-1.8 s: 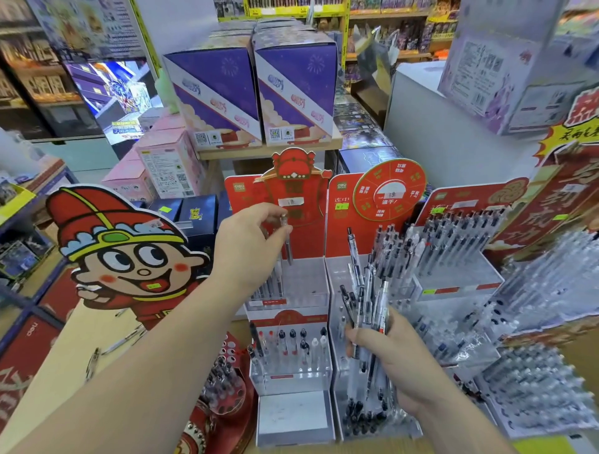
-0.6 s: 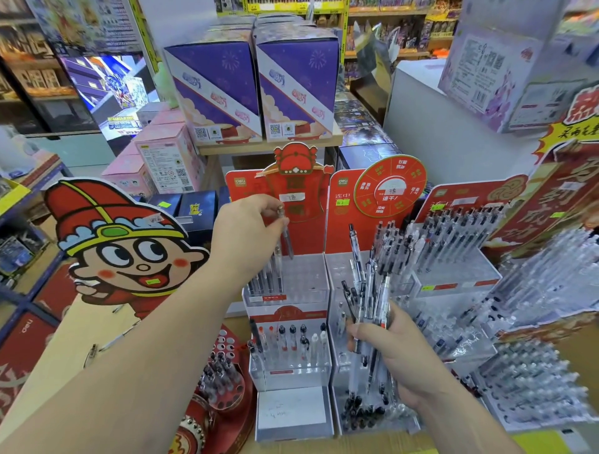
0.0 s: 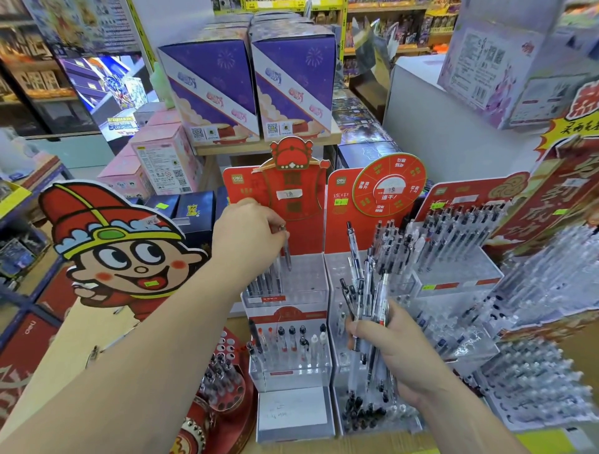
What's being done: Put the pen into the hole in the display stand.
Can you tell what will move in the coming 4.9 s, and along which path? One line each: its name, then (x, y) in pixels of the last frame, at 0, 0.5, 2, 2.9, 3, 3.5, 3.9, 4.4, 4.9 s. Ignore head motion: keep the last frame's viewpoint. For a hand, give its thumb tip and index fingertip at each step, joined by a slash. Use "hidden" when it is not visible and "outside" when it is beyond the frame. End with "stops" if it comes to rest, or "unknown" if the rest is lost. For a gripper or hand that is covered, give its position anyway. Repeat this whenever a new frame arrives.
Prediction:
bundle of pens: (367, 316) (366, 319) (346, 339) (298, 342) (296, 342) (320, 331) (337, 315) (352, 312) (361, 320)
clear pen with beige top: hidden hidden hidden hidden hidden (302, 302) (305, 304) (285, 274) (285, 228)
left hand: (285, 226)/(284, 220) (285, 222)/(285, 225) (337, 298)/(327, 295) (303, 324)/(283, 333) (297, 323)/(280, 332) (301, 309)/(300, 317) (303, 285)/(304, 264) (302, 250)/(286, 245) (284, 201)/(286, 200)
right hand: (344, 325)/(352, 310) (344, 328)/(351, 303) (325, 354)/(325, 334) (268, 348)/(287, 312) (267, 350)/(283, 322) (285, 342)/(298, 314) (314, 304)/(323, 298) (326, 301)/(339, 289) (338, 310)/(345, 308)

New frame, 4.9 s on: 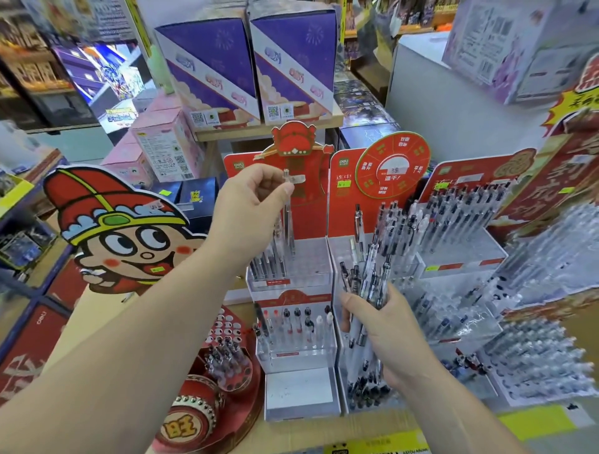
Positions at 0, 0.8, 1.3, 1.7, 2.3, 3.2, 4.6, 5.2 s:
bundle of pens: (365, 300) (363, 301) (364, 304) (366, 303) (363, 305) (353, 352) (303, 396) (314, 399)
clear pen with beige top: (288, 211) (287, 224) (287, 223) (289, 237) (291, 238) (296, 240) hidden hidden
clear pen with black trim: hidden hidden hidden hidden hidden (279, 269) (229, 355) (232, 356)
left hand: (287, 183)/(289, 182) (284, 201)/(286, 195) (283, 199)/(285, 193) (291, 216)/(285, 213) (296, 218)/(284, 209) (255, 232)/(257, 223) (234, 344)/(234, 338) (232, 342)/(232, 337)
right hand: (343, 290)/(350, 289) (337, 283)/(353, 280) (342, 293)/(351, 285) (345, 295)/(352, 298) (339, 298)/(346, 295) (328, 363)/(334, 347) (281, 390)/(287, 395) (287, 391)/(296, 393)

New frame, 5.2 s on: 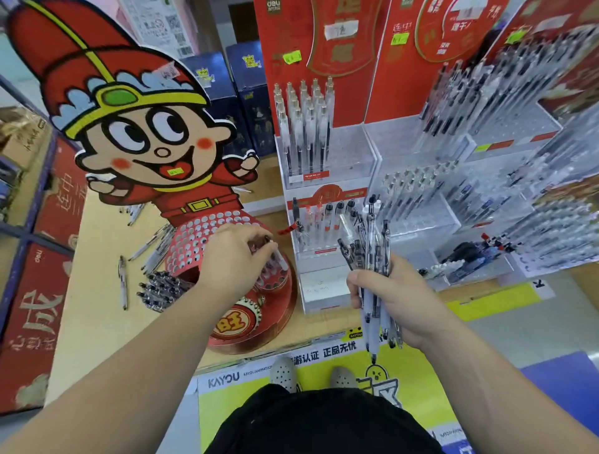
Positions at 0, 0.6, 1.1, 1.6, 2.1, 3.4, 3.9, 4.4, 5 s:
clear pen with black trim: hidden hidden hidden hidden (346, 260) (269, 251) (267, 265) (262, 270) (263, 275)
left hand: (273, 242)/(271, 237) (281, 244)/(273, 250) (277, 244)/(271, 251) (284, 260)/(274, 254) (346, 252)/(342, 269) (266, 228)/(270, 235) (266, 254)/(267, 252) (262, 262)/(261, 259) (261, 265)/(260, 263)
right hand: (345, 275)/(352, 277) (347, 276)/(354, 275) (350, 275)/(356, 274) (346, 277)/(352, 276) (341, 278)/(343, 271) (355, 266)/(355, 253) (353, 268)/(352, 251) (353, 269)/(352, 251) (356, 275)/(356, 258)

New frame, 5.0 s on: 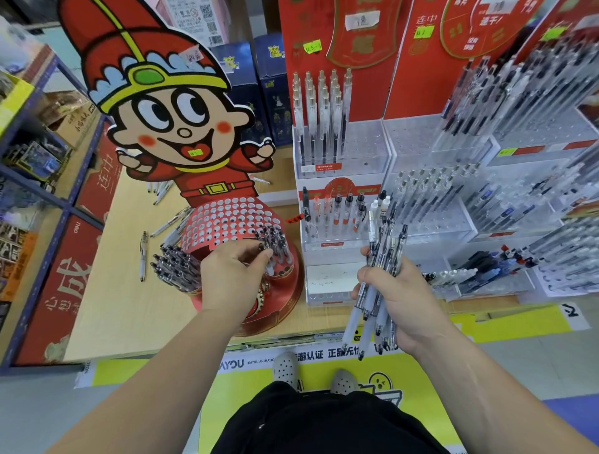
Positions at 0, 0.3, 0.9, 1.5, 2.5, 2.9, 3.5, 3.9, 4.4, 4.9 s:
clear pen with black trim: hidden hidden hidden hidden (364, 255) (340, 221) (270, 241) (275, 253) (274, 256) (273, 258)
left hand: (266, 249)/(265, 248) (264, 247)/(263, 249) (262, 250)/(263, 258) (270, 258)/(266, 261) (366, 227)/(368, 244) (329, 180)/(334, 191) (267, 218)/(263, 214) (271, 239)/(269, 232) (273, 249)/(271, 243) (278, 262)/(271, 251)
right hand: (357, 269)/(359, 252) (359, 269)/(361, 253) (351, 268)/(354, 251) (351, 272)/(354, 257) (349, 286)/(354, 260) (345, 296)/(353, 270) (345, 283)/(352, 262) stops

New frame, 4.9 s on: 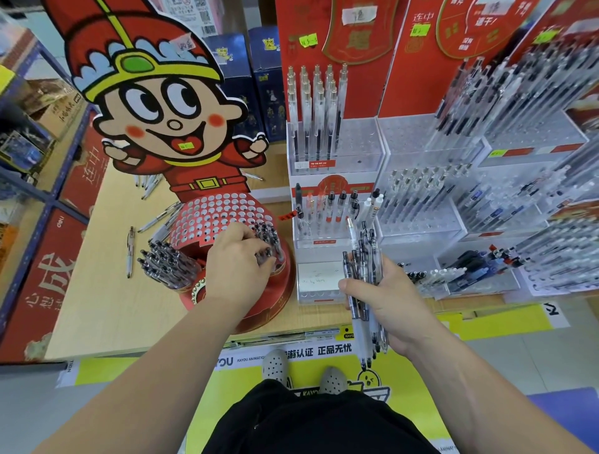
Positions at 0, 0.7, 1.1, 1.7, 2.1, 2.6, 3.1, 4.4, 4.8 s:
bundle of pens: (365, 279) (368, 272) (381, 270) (366, 270) (366, 271) (364, 275) (381, 259) (417, 199) (448, 179)
clear pen with black trim: hidden (347, 274) (332, 275) (269, 251) (266, 255) (268, 250) hidden hidden hidden
clear pen with beige top: hidden hidden hidden hidden hidden hidden (364, 216) (351, 81) (345, 90)
left hand: (270, 260)/(263, 248) (350, 252)/(337, 271) (319, 242)/(325, 236) (270, 240)/(269, 231) (276, 256)/(271, 245) (275, 250)/(269, 244) (355, 202)/(361, 209) (331, 42)/(344, 19) (342, 59)/(345, 40)
right hand: (339, 283)/(345, 262) (333, 274)/(344, 247) (350, 268)/(360, 254) (334, 266)/(346, 256) (335, 269)/(347, 260) (335, 272)/(341, 258) (352, 259)/(354, 243) (386, 187)/(391, 187) (416, 177)/(421, 174)

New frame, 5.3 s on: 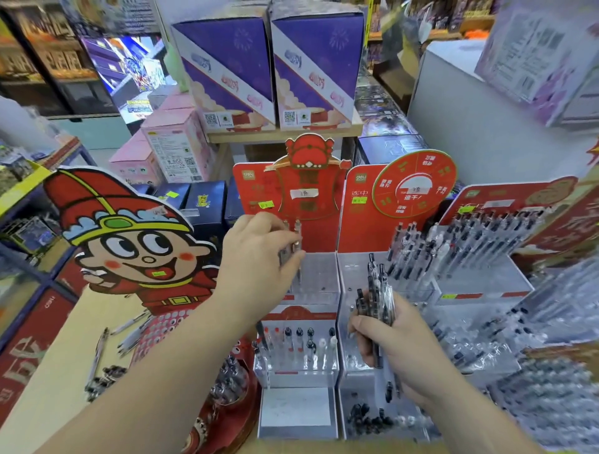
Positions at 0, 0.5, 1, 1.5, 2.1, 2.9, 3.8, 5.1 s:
bundle of pens: (378, 320) (373, 321) (373, 324) (372, 326) (347, 318) (353, 317) (361, 322) (374, 337)
clear pen with beige top: hidden hidden hidden hidden hidden (353, 291) (288, 244) hidden
left hand: (299, 250)/(295, 236) (301, 254)/(296, 236) (305, 238)/(308, 233) (308, 249)/(304, 229) (363, 297)/(352, 293) (352, 284)/(354, 277) (282, 217)/(278, 211) (335, 268)/(331, 263)
right hand: (351, 319)/(356, 312) (346, 320)/(350, 313) (345, 324)/(349, 314) (345, 325)/(349, 318) (342, 337)/(341, 317) (335, 330)/(335, 314) (344, 332)/(343, 322) (344, 337)/(338, 318)

